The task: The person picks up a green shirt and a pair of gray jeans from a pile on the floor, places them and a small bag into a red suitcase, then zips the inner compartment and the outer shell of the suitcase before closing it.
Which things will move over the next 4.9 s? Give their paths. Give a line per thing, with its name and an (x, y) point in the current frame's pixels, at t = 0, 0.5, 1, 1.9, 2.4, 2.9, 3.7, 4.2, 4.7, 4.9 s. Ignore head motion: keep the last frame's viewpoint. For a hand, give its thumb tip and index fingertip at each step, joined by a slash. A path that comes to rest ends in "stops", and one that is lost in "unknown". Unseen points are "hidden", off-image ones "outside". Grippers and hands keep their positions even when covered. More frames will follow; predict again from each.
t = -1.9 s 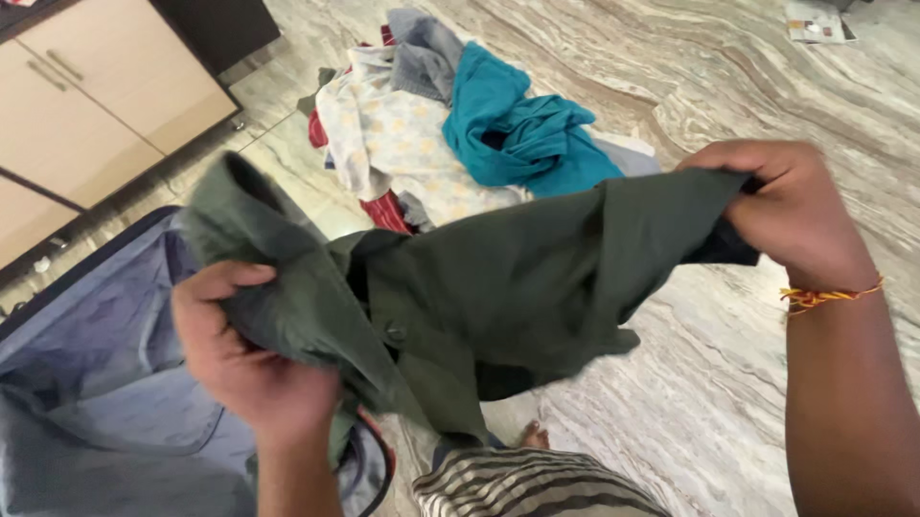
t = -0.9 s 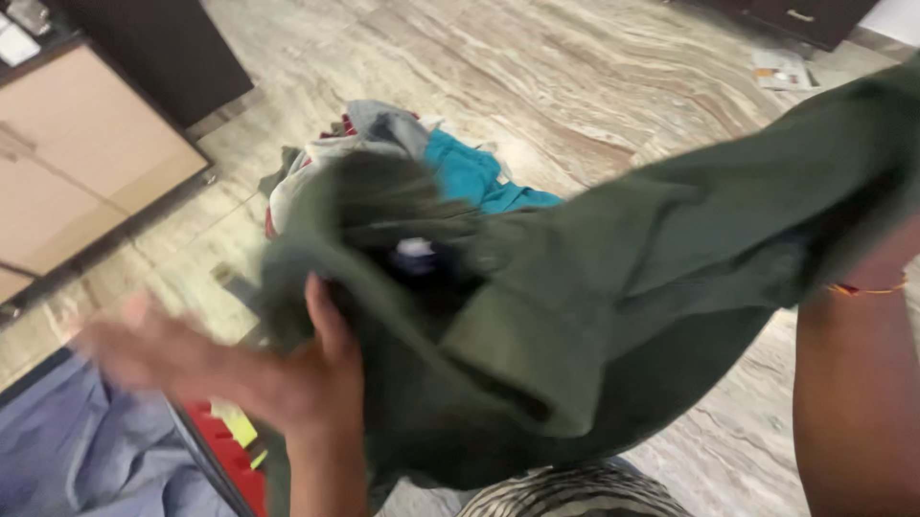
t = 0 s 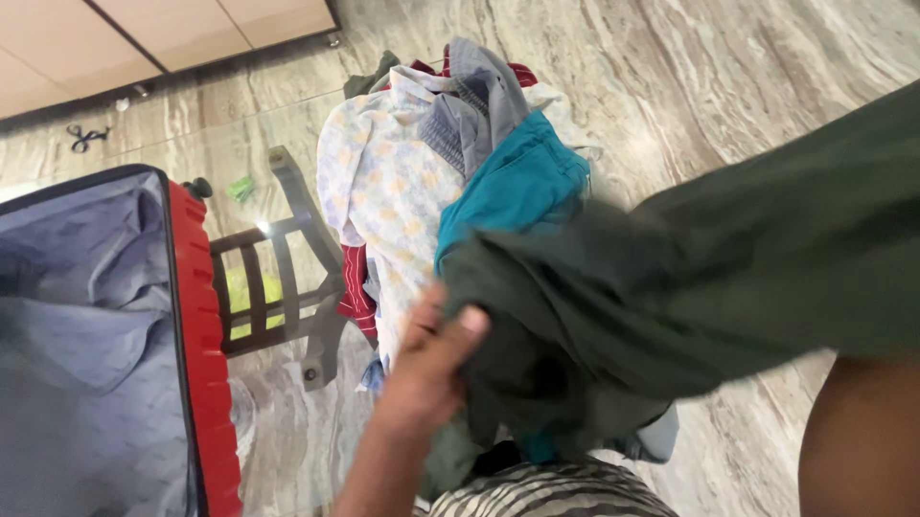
dark green button-up shirt: (632, 309) (523, 250) (505, 237) (313, 379) stops
left hand: (477, 315)/(483, 272) (485, 224)/(436, 176) (496, 268)/(477, 229) (264, 499)/(262, 495) outside outside outside outside outside outside
right hand: (869, 124)/(847, 140) (576, 173)/(583, 156) (522, 259)/(524, 229) (320, 378)/(325, 372) (153, 510)/(166, 494) (91, 502)/(103, 489) (26, 407)/(34, 400) outside outside outside

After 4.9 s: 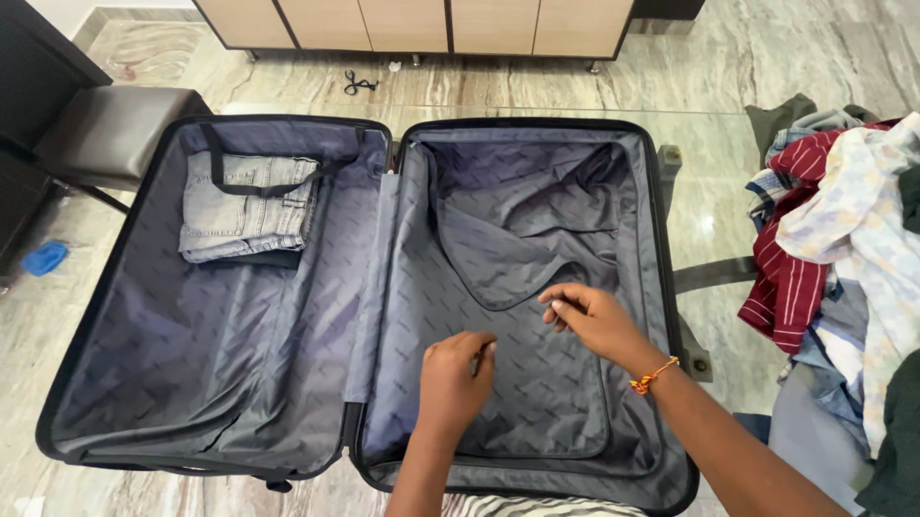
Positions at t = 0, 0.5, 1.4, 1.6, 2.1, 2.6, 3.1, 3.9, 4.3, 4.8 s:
gray jeans: (249, 207) (249, 207) (249, 207) (249, 207) (249, 207) (249, 207) (249, 207) (188, 223) (134, 276) (152, 355)
left hand: (491, 346)/(491, 342) (460, 344)/(462, 338) (239, 325)/(237, 311) (234, 325)/(222, 296) (229, 347)/(213, 314) (178, 333)/(176, 311) (218, 248)/(199, 213) (134, 269)/(123, 261) outside/(50, 270) outside
right hand: (555, 305)/(542, 301) (517, 301)/(511, 299) (339, 294)/(342, 272) (324, 299)/(329, 271) (297, 301)/(302, 277) (234, 279)/(248, 266) (179, 229)/(194, 224) (247, 286)/(258, 282) (230, 330)/(267, 286) (252, 369)/(318, 304)

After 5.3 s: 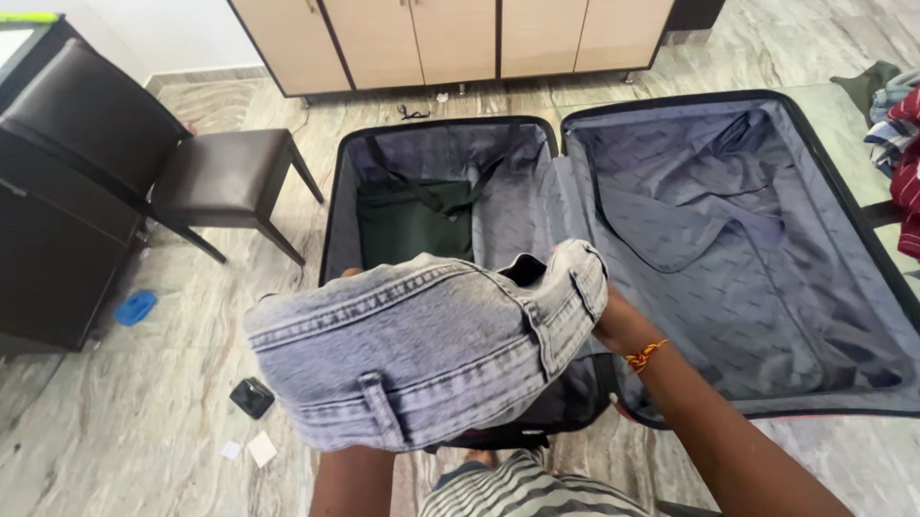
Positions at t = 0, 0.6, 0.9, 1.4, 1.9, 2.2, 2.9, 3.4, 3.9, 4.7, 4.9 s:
gray jeans: (431, 345) (501, 238) (503, 228) (524, 183) (682, 134) (705, 190) (816, 177) (918, 188) outside outside outside
left hand: (319, 298)/(358, 262) (266, 230)/(301, 233) (328, 212)/(366, 213) (505, 184)/(505, 174) (743, 79)/(735, 43) (848, 155)/(801, 57) (647, 336)/(638, 272) (586, 241)/(584, 233) (641, 200)/(662, 201) (900, 161)/(834, 132) (884, 156)/(834, 131)
right hand: (569, 270)/(550, 260) (694, 81)/(651, 52) (650, 112)/(613, 86) (537, 216)/(530, 153) (663, 205)/(649, 179) (723, 174)/(695, 154) (918, 92)/(879, 65) outside outside outside outside

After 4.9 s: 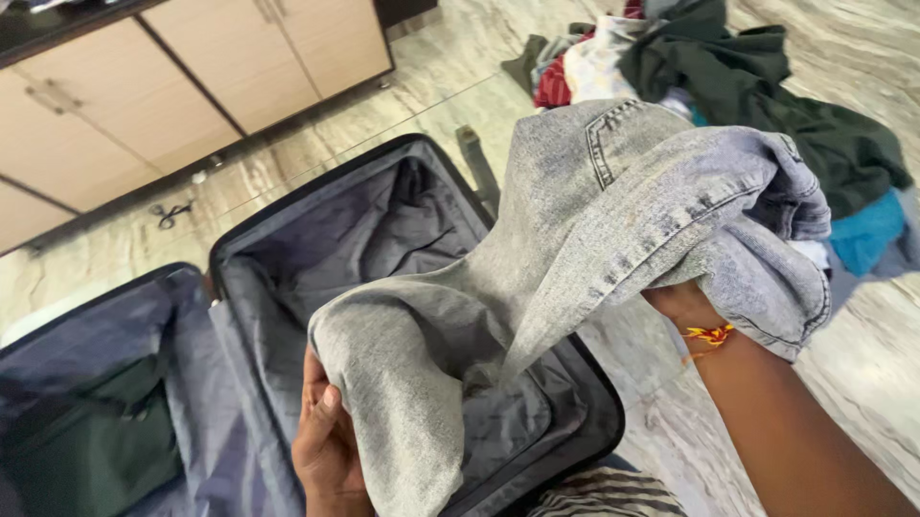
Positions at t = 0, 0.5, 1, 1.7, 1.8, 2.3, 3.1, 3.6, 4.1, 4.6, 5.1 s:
gray jeans: (582, 251) (730, 244) outside outside outside outside outside (818, 67) (838, 55) stops
left hand: (339, 388)/(341, 320) (457, 357)/(459, 301) (665, 267)/(656, 221) outside/(906, 254) outside outside outside (732, 79)/(698, 57) (763, 77)/(739, 53) (780, 136)/(759, 118) (743, 253)/(720, 245)
right hand: (671, 215)/(629, 198) (897, 192)/(829, 157) outside outside outside outside outside (751, 87)/(726, 62) (792, 49)/(775, 36) (800, 83)/(785, 69) (740, 160)/(722, 155)

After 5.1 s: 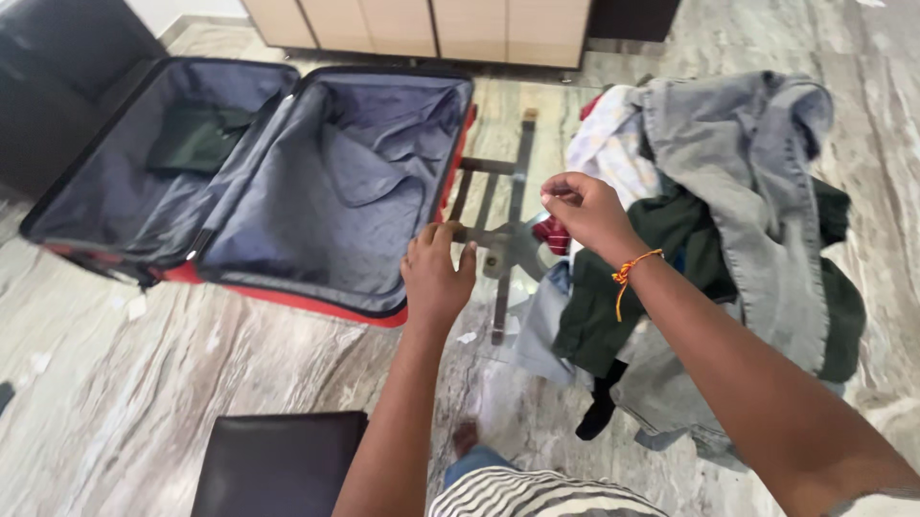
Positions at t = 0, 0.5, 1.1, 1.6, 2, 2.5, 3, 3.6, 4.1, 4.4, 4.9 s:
left hand: (471, 247)/(459, 230) (343, 243)/(331, 227) (276, 212)/(268, 199) (268, 173)/(259, 161) (260, 137)/(253, 126) (242, 96)/(240, 86) (211, 86)/(207, 75) (186, 102)/(182, 91) (148, 90)/(141, 73) (132, 106)/(127, 91) (176, 157)/(182, 137)
right hand: (547, 201)/(547, 194) (424, 195)/(429, 192) (357, 175)/(361, 175) (340, 140)/(342, 143) (330, 117)/(332, 120) (305, 91)/(308, 94) (268, 83)/(274, 82) (244, 88)/(251, 86) (202, 58)/(210, 50) (196, 47)/(206, 46) (194, 46)/(201, 44)

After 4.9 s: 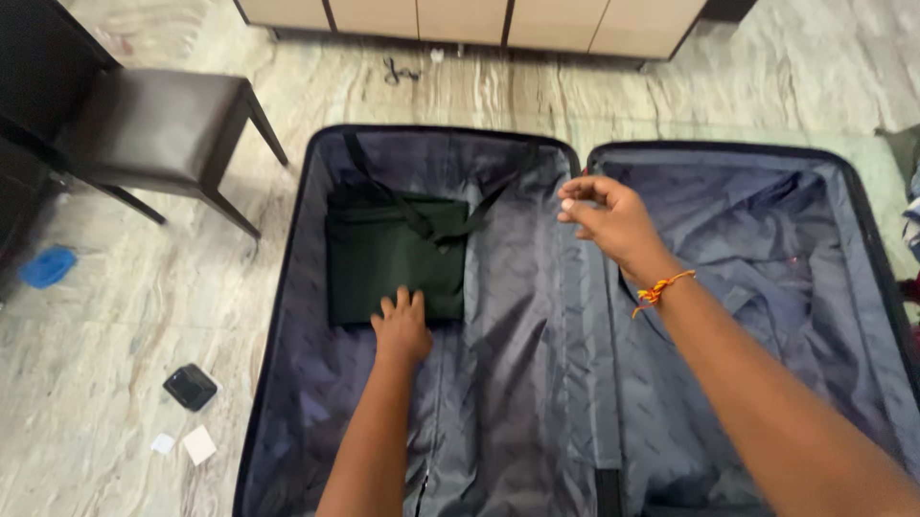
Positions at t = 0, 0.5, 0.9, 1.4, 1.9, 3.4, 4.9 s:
dark green trousers: (397, 258) (398, 273) (409, 325) (509, 417) (573, 495) outside outside
left hand: (422, 330)/(417, 292) (418, 295)/(415, 299) (430, 319)/(439, 318) (519, 436)/(523, 419) outside unknown
right hand: (568, 204)/(564, 193) (544, 246)/(538, 239) (517, 341)/(517, 323) (554, 426)/(543, 389) (761, 338)/(729, 332) (581, 388)/(562, 392) outside

